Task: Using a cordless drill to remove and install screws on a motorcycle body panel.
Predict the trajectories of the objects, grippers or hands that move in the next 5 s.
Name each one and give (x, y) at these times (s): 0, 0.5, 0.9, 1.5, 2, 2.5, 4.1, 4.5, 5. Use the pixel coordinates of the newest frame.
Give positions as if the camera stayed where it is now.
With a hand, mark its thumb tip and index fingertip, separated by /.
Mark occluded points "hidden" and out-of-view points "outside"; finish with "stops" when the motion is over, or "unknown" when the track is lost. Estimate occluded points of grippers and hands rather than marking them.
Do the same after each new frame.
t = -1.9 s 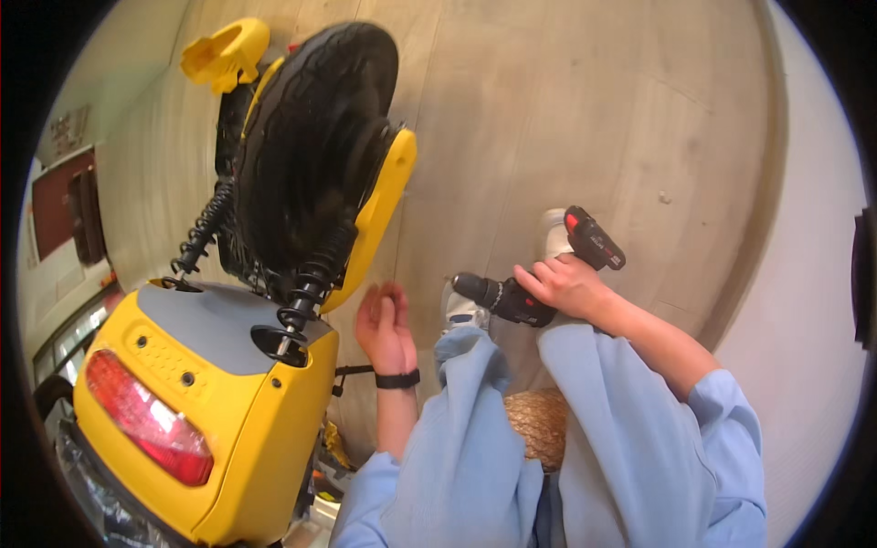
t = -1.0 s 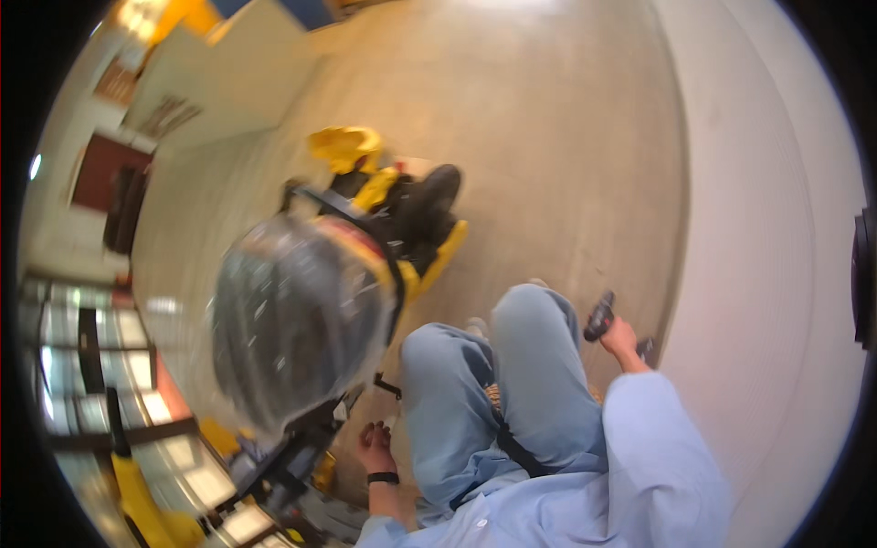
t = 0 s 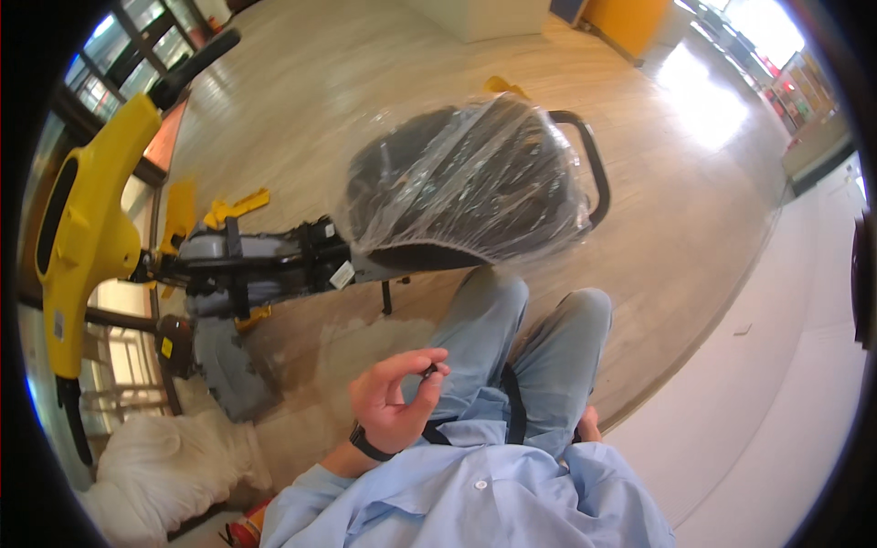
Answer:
black cordless drill: (593, 386) (591, 383) (588, 372) (565, 325) (591, 330) (603, 367) (532, 329) (538, 325) (536, 320)
small black screw: (429, 371) (380, 386) hidden hidden hidden hidden hidden hidden (482, 273)
left hand: (433, 378)/(423, 362) (373, 383)/(373, 376) (349, 452)/(345, 456) (354, 435)/(352, 440) (391, 406)/(393, 411) (387, 409)/(390, 413) (474, 269)/(473, 269) (477, 271)/(475, 270) (481, 271)/(479, 269)
right hand: (571, 403)/(581, 413) (580, 389)/(584, 391) (583, 381)/(588, 380) (561, 342)/(565, 343) (579, 347)/(583, 349) (602, 399)/(607, 389) (538, 336)/(537, 318) (544, 332)/(542, 315) (541, 323)/(538, 308)

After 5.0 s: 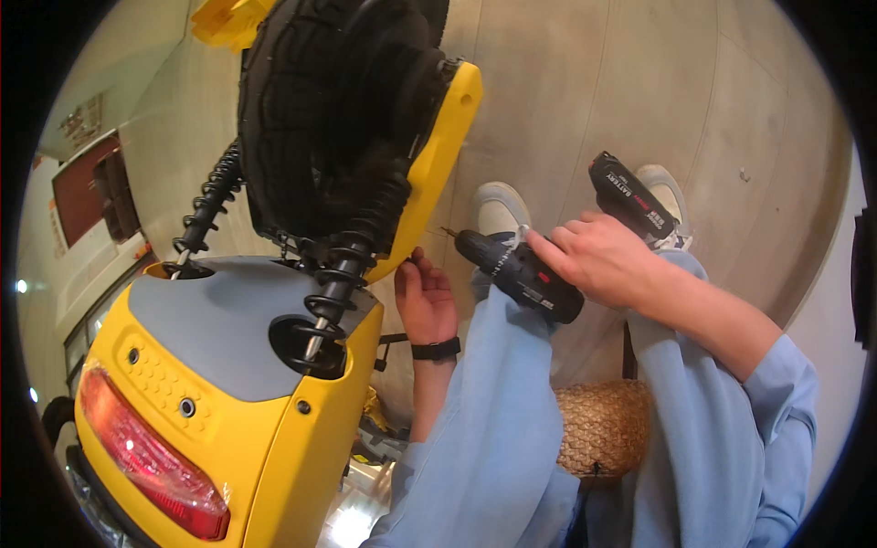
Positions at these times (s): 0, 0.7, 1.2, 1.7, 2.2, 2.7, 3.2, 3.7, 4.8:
black cordless drill: (551, 264) (539, 287) (550, 285) (551, 277) (553, 281) (562, 279) (562, 280) (549, 279) (541, 284)
small black screw: (414, 259) (402, 261) (405, 254) hidden hidden hidden hidden (436, 255) (435, 260)
left hand: (405, 266)/(405, 255) (395, 267)/(400, 255) (398, 263)/(400, 251) (411, 263)/(410, 254) (412, 266)/(412, 256) (416, 270)/(412, 263) (414, 267)/(415, 257) (428, 265)/(430, 253) (434, 270)/(437, 256)
right hand: (565, 263)/(540, 236) (551, 282)/(537, 258) (558, 280)/(551, 262) (579, 280)/(554, 255) (587, 282)/(556, 253) (588, 278)/(560, 253) (589, 278)/(563, 252) (579, 274)/(548, 252) (571, 281)/(540, 261)

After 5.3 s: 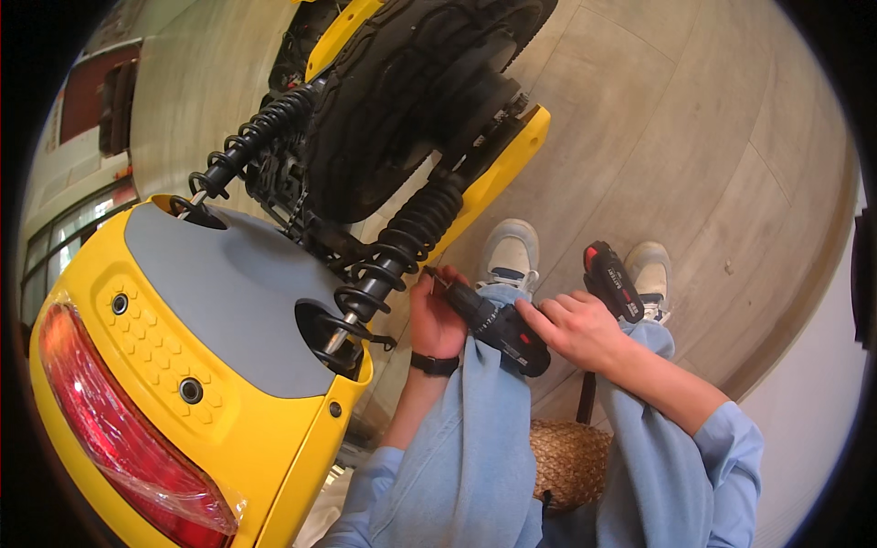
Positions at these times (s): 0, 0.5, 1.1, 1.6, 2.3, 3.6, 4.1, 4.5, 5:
black cordless drill: (521, 322) (520, 323) (515, 318) (516, 315) (516, 309) (519, 307) (517, 305) stops
left hand: (423, 277)/(435, 271) (422, 276)/(430, 262) (415, 278)/(421, 263) (411, 276)/(420, 261) (379, 281)/(392, 248) (377, 286)/(399, 251) (374, 280)/(394, 246) (375, 277)/(397, 246) (417, 282)/(416, 254)
right hand: (551, 329)/(527, 303) (544, 325)/(521, 301) (530, 314)/(516, 299) (524, 312)/(516, 299) (529, 308)/(515, 294) (533, 303)/(517, 289) (530, 299)/(516, 287) stops

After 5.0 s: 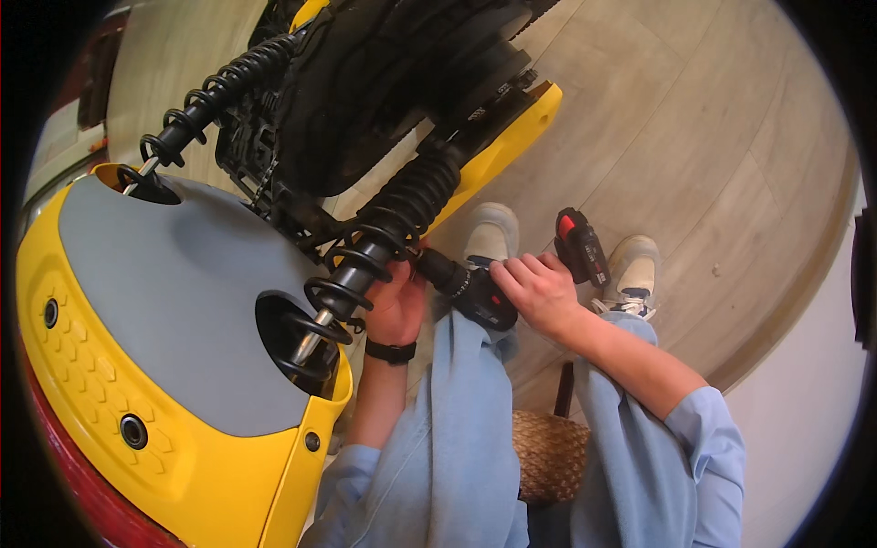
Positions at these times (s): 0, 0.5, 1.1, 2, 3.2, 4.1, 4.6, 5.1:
left hand: (396, 258)/(396, 227) (393, 253)/(389, 231) (352, 254)/(367, 222) (352, 246)/(372, 215) (354, 247)/(371, 216) stops

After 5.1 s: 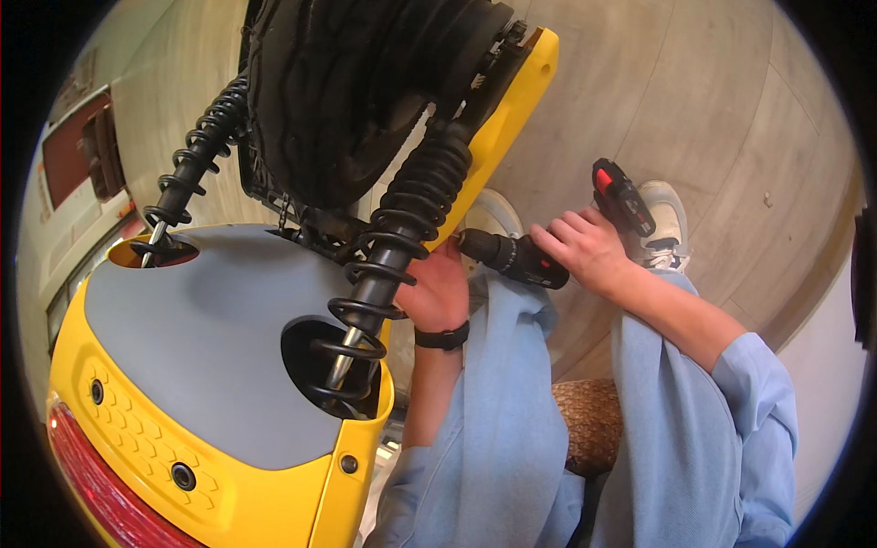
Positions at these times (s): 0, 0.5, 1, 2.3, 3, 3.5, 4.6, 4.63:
black cordless drill: (541, 251) (540, 254) (535, 257) (549, 220) (553, 210) (564, 202) (547, 257) (548, 257)
right hand: (555, 245)/(542, 235) (553, 247)/(540, 237) (546, 249)/(534, 239) (557, 210)/(545, 205) (573, 197)/(551, 192) (585, 191)/(561, 183) (560, 247)/(537, 231) (559, 248)/(537, 231)

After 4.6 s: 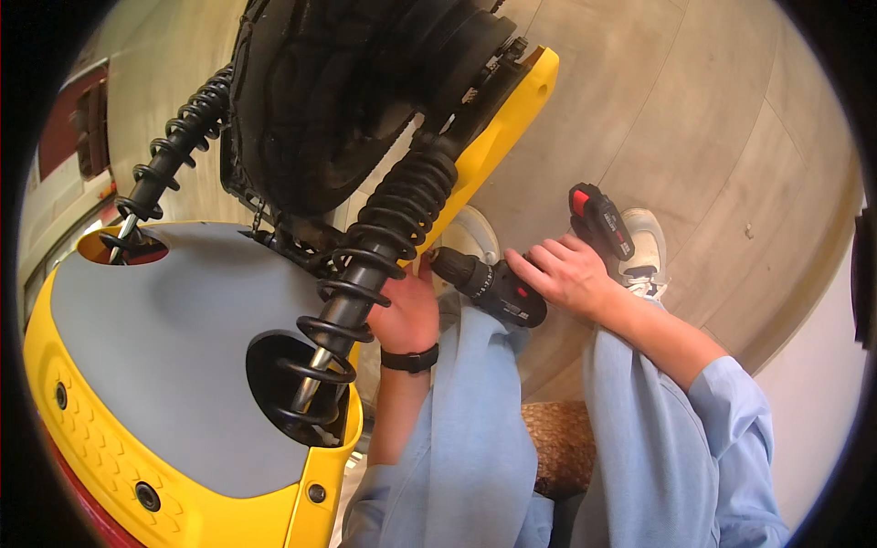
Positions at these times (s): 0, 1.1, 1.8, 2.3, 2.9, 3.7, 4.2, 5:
left hand: (355, 269)/(371, 237) (352, 271)/(371, 235) (353, 271)/(373, 236) (352, 270)/(373, 235) (354, 270)/(377, 236) (507, 310)/(494, 269) stops

